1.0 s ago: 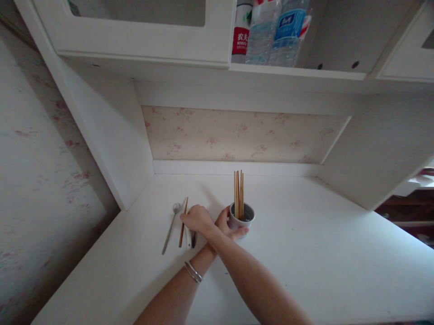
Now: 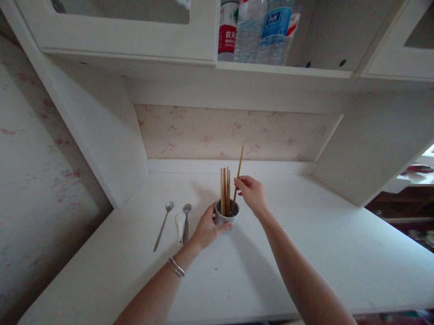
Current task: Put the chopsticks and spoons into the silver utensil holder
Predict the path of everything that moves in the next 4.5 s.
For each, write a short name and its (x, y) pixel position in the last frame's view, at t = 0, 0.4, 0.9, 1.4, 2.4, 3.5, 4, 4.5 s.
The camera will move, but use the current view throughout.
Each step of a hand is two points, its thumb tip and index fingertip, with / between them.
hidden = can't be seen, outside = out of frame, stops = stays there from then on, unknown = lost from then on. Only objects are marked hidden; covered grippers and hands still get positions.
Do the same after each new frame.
single wooden chopstick: (238, 179) (231, 189) (232, 190) (231, 189) hidden hidden hidden hidden
long thin metal spoon: (163, 226) (163, 226) (163, 226) (163, 226) (164, 225) (210, 178) (213, 193) (216, 193)
left hand: (233, 224)/(225, 203) (234, 224)/(224, 203) (234, 224)/(225, 203) (233, 224)/(224, 202) (172, 212)/(166, 214) (214, 173)/(210, 172) (219, 192)/(217, 192) (227, 213)/(224, 198)
right hand: (237, 178)/(235, 181) (231, 193)/(228, 197) (233, 196)/(229, 199) (233, 198)/(229, 196) (222, 220)/(232, 198) unknown

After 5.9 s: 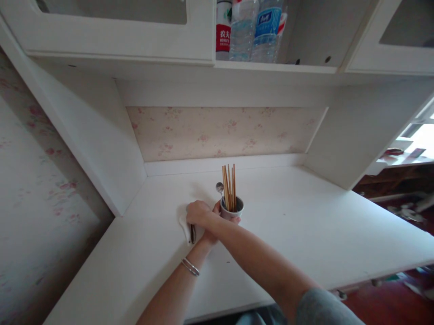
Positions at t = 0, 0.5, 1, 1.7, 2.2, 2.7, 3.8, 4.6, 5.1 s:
silver utensil holder: (231, 211) (232, 211) (227, 213) (232, 211) (234, 214) (235, 212) (234, 215) (236, 217) (241, 210)
long thin metal spoon: (221, 191) (221, 191) (221, 191) (221, 191) (221, 191) (221, 191) (221, 191) (221, 191) (233, 184)
wide-handled metal spoon: hidden (197, 223) (221, 191) (239, 195) (240, 195) (240, 195) (240, 195) (240, 195) (251, 190)
white ceramic spoon: (184, 227) (184, 227) (184, 227) (184, 227) (184, 227) (184, 228) (226, 186) (236, 208) (246, 202)
bunch of wooden chopsticks: (230, 188) (230, 188) (230, 188) (230, 188) (230, 188) (230, 188) (230, 188) (230, 188) (241, 182)
left hand: (237, 214)/(231, 201) (239, 219)/(229, 202) (239, 218)/(229, 201) (241, 218)/(230, 201) (222, 226)/(221, 212) (190, 230)/(180, 233) (229, 188)/(227, 193) (235, 202)/(232, 205) (221, 203)/(222, 203)

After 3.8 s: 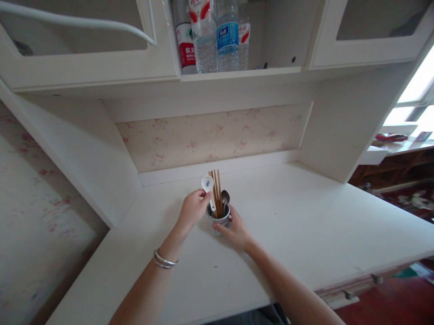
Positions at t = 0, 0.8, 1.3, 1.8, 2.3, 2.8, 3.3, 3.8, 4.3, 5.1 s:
silver utensil holder: (218, 218) (220, 220) (226, 214) (268, 189) (267, 189) stops
long thin metal spoon: (206, 195) (206, 195) (217, 188) (264, 170) (261, 169) stops
wide-handled metal spoon: (225, 200) (225, 200) (234, 192) (278, 175) (275, 175) stops
white ceramic spoon: (209, 190) (221, 211) (230, 205) (273, 182) (271, 182) stops
bunch of wooden chopsticks: (217, 193) (217, 193) (225, 185) (272, 166) (268, 166) stops
left hand: (211, 192)/(210, 197) (219, 205)/(218, 209) (204, 208)/(207, 207) (204, 217)/(207, 217) (205, 222)/(208, 221) (203, 223)/(209, 225) (208, 230)/(213, 229) stops
right hand: (215, 226)/(221, 204) (215, 227)/(220, 206) (223, 214)/(227, 200) (263, 188)/(272, 182) (262, 192)/(277, 182) (204, 230)/(202, 225) (209, 235)/(204, 231) stops

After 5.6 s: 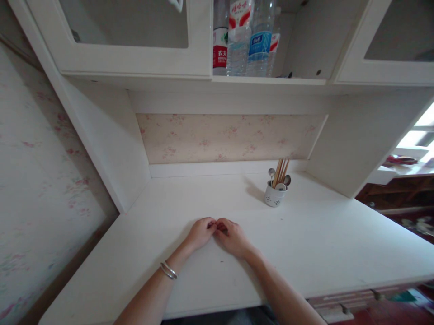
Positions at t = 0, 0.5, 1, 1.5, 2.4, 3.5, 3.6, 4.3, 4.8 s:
silver utensil holder: (274, 195) (274, 195) (274, 195) (274, 195) hidden (220, 224) (220, 227) (218, 225) (218, 222)
bunch of wooden chopsticks: (280, 173) (280, 173) (280, 173) (280, 173) hidden (192, 207) (191, 210) (188, 212) (191, 206)
left hand: (216, 225)/(220, 226) (216, 225)/(220, 226) (216, 225)/(221, 226) (217, 226)/(220, 228) (217, 218)/(217, 212) (193, 197)/(198, 198) (191, 197)/(196, 198) (188, 200)/(192, 203) (194, 197)/(197, 201)
right hand: (218, 231)/(214, 227) (219, 231)/(214, 227) (221, 228)/(216, 226) (227, 220)/(224, 220) unknown

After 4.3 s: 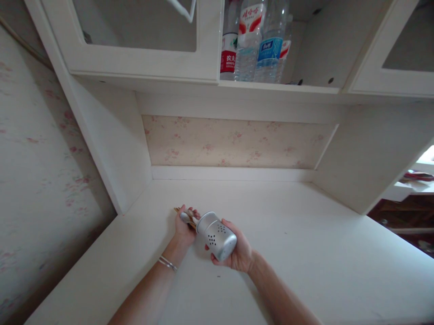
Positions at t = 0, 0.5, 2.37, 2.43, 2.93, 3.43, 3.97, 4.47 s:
silver utensil holder: (217, 237) (217, 233) (213, 236) (214, 235) (214, 232) (208, 197) (191, 183) (191, 184)
bunch of wooden chopsticks: (186, 218) (190, 212) hidden hidden hidden (168, 193) stops
right hand: (224, 220)/(208, 233) (223, 218)/(207, 229) (218, 222)/(205, 235) (219, 221)/(206, 234) (219, 221)/(207, 230) (205, 197)/(209, 195) (188, 190)/(195, 181) unknown

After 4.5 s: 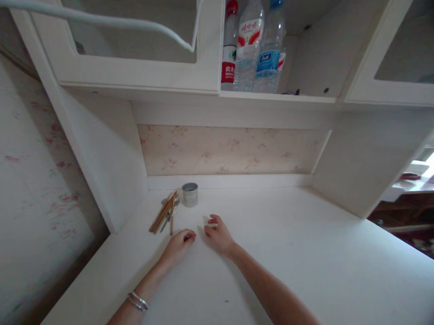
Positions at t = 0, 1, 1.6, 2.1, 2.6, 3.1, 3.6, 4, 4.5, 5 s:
silver utensil holder: (190, 194) (190, 194) (190, 194) (190, 194) (190, 194) (190, 194) (191, 194) (210, 202) (237, 230) (235, 229)
long thin metal spoon: (165, 202) (165, 202) hidden hidden (169, 221) stops
wide-handled metal spoon: (168, 218) (168, 218) hidden hidden hidden (190, 233) (189, 239) stops
bunch of wooden chopsticks: (163, 212) (163, 212) (163, 212) (174, 210) (176, 247) (175, 250) (174, 244) stops
left hand: (195, 237)/(197, 237) (210, 245)/(213, 246) unknown

